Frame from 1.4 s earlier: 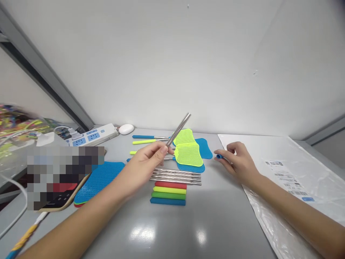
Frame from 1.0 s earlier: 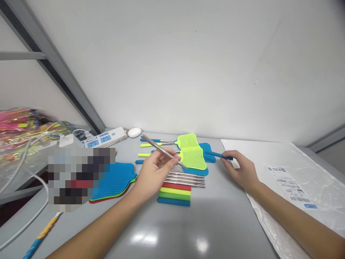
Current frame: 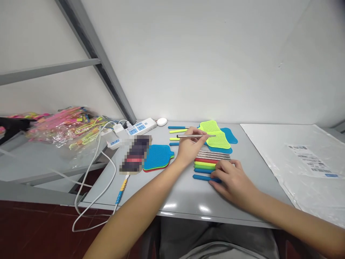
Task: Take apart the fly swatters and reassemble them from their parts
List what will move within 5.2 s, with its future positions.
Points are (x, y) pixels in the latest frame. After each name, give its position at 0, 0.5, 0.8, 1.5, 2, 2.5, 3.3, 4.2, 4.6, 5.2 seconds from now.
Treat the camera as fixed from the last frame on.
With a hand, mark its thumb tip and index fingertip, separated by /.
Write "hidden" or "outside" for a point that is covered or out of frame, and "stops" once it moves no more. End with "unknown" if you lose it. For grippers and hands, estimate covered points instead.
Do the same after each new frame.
telescopic metal rod: (194, 136) (193, 135) (192, 134) (198, 138) (209, 142) (208, 144) (209, 149) (214, 150) (209, 153) (209, 153)
blue handle grip: (205, 178) (206, 175) (207, 175) (208, 176) (208, 176) (208, 176) (208, 176) (208, 176) (214, 175) (214, 178)
left hand: (210, 135)/(204, 136) (207, 133)/(202, 134) (207, 132)/(202, 133) (214, 139)/(208, 139) (213, 140)/(206, 140) (203, 139)/(201, 139) (204, 145)/(200, 146) (221, 161)/(221, 149) (230, 186)/(224, 149) (229, 185)/(220, 154)
right hand: (213, 179)/(214, 179) (214, 177)/(214, 176) (215, 176)/(214, 175) (218, 163)/(219, 149) (230, 147)/(225, 149) (232, 147)/(229, 147) (231, 147)/(229, 150) (230, 149)/(224, 150) (231, 150)/(224, 151) (227, 157)/(223, 152)

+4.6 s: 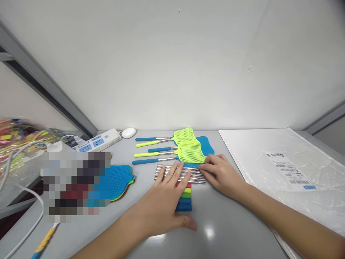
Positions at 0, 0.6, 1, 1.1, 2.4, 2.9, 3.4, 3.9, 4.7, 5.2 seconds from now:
blue handle grip: (182, 208) (183, 211) (184, 213) (184, 212) (175, 224) stops
lime green swatter head: (190, 152) (190, 152) (190, 152) (190, 152) (185, 156) (196, 134) (309, 214) (312, 246) (311, 236) (309, 217)
lime green handle grip: (146, 155) (146, 155) (146, 155) (146, 155) (146, 155) (149, 153) (224, 190) (222, 231) (218, 241) (213, 252)
telescopic metal rod: (167, 153) (167, 153) (167, 153) (167, 153) (163, 158) (163, 149) (255, 205) (250, 237) hidden hidden
left hand: (198, 229)/(194, 172) (198, 223)/(192, 175) (198, 223)/(190, 176) (198, 223)/(190, 176) (177, 233)/(167, 193) (177, 236)/(167, 192) (180, 230)/(173, 193) (218, 257)/(219, 233) outside outside
right hand: (204, 170)/(198, 170) (199, 180)/(196, 172) (197, 189)/(192, 173) (197, 189)/(192, 173) (174, 159)/(174, 156) (161, 148)/(166, 150) (249, 215)/(242, 202) (242, 244)/(237, 235) outside/(236, 256) outside/(236, 256)

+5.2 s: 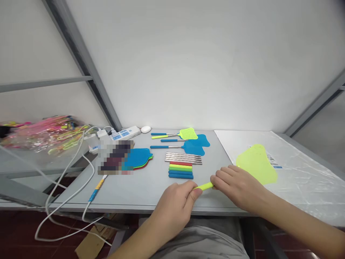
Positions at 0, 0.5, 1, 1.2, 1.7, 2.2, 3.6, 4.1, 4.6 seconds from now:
lime green swatter head: (257, 164) (255, 158) (253, 152) (255, 152) (299, 138) (277, 158) (256, 171) (239, 170) (231, 180)
lime green handle grip: (204, 186) (206, 144) (201, 165) (205, 172) (184, 189) (190, 183) (184, 179) (181, 181) (181, 181)
telescopic metal rod: hidden hidden hidden hidden (226, 161) (221, 164) (219, 174) (205, 214) (188, 207)
left hand: (197, 187)/(196, 197) (199, 149)/(199, 149) (205, 170)/(194, 176) (210, 176)/(196, 183) (194, 182)/(180, 197) (188, 185)/(189, 184) (181, 182)/(178, 169) (172, 188)/(168, 172) (172, 186)/(170, 169)
right hand: (216, 182)/(216, 185) (210, 149)/(209, 156) (222, 164)/(218, 171) (224, 168)/(221, 175) (250, 155)/(245, 158) (236, 165)/(231, 166) (227, 172)/(225, 173) (202, 195)/(200, 177) (185, 200)/(194, 175)

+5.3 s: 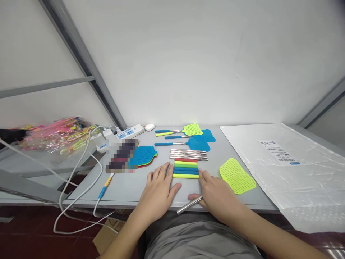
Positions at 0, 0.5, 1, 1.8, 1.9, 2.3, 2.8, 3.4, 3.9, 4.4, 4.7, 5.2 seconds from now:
lime green swatter head: (237, 176) (237, 176) (240, 173) (205, 152) (195, 150) (135, 189) (132, 189) (181, 192) (186, 193) (185, 186) (184, 180) (156, 172)
telescopic metal rod: (193, 204) (192, 203) (197, 199) (290, 192) (270, 180) (204, 202) (191, 194) (234, 197) (239, 193) (241, 190) (243, 185) (258, 168)
left hand: (179, 183)/(175, 165) (178, 183)/(175, 165) (176, 182)/(174, 165) (230, 179)/(241, 197) (216, 180)/(232, 195) (145, 186)/(169, 191) (150, 184)/(167, 172) (201, 206)/(195, 178) (177, 190)/(176, 181) (173, 188)/(171, 166) (172, 176)/(172, 171) (144, 171)/(142, 168)
right hand: (190, 195)/(198, 172) (189, 196)/(198, 173) (197, 187)/(201, 174) (254, 164)/(237, 167) (243, 163)/(232, 168) (216, 205)/(207, 201) (212, 199)/(199, 193) (212, 198)/(203, 193) (216, 196)/(211, 200) (217, 190)/(209, 186) (221, 186)/(210, 180) (232, 171)/(222, 166)

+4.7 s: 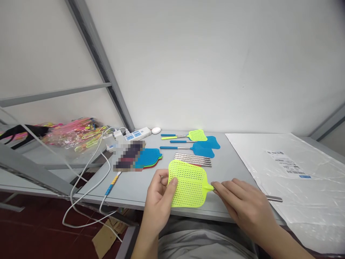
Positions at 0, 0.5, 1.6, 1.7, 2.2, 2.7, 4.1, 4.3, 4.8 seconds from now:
lime green swatter head: (188, 184) (161, 174) (148, 157) stops
telescopic metal rod: (247, 194) (260, 178) (167, 150) (167, 150) (167, 152) (226, 137) (195, 146) (199, 145) (193, 144)
left hand: (177, 179)/(176, 174) (151, 171)/(149, 169) (141, 173)/(144, 171) (142, 173)/(146, 171) (145, 172)/(148, 170) (162, 161)/(166, 162) (190, 150)/(192, 153) (200, 153)/(199, 154) (200, 154)/(200, 154)
right hand: (224, 193)/(214, 186) (236, 178)/(226, 172) (162, 152)/(155, 153) (163, 152)/(155, 153) (161, 152)/(163, 155) (246, 115)/(234, 130) (206, 153)/(203, 154) (207, 150)/(203, 150) (208, 149)/(203, 145)

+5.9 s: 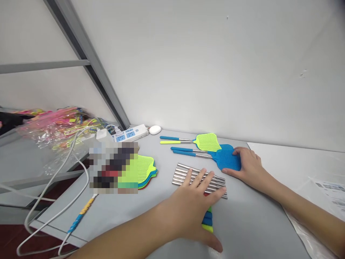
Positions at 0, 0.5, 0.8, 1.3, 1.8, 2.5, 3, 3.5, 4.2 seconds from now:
lime green handle grip: (207, 228) (207, 228) (207, 228) (201, 217) (201, 213) (201, 205) (201, 205) (201, 205) hidden
blue fly swatter: (212, 156) (225, 158) (231, 152) (233, 152) (233, 150) (237, 154) (238, 159) (252, 172) (258, 180)
left hand: (228, 255)/(228, 189) (221, 228)/(226, 180) (224, 214)/(221, 173) (222, 216)/(212, 172) (224, 210)/(217, 170) (208, 126)/(198, 137) (207, 166)/(191, 167) (230, 176)/(212, 172) (232, 198)/(217, 190)
right hand: (224, 168)/(233, 155) (247, 144)/(246, 149) (252, 141)/(248, 146) (254, 142)/(250, 145) (255, 142)/(253, 145) (253, 145)/(251, 146) (251, 147)/(250, 141) (236, 176)/(228, 169) (246, 188)/(231, 183)

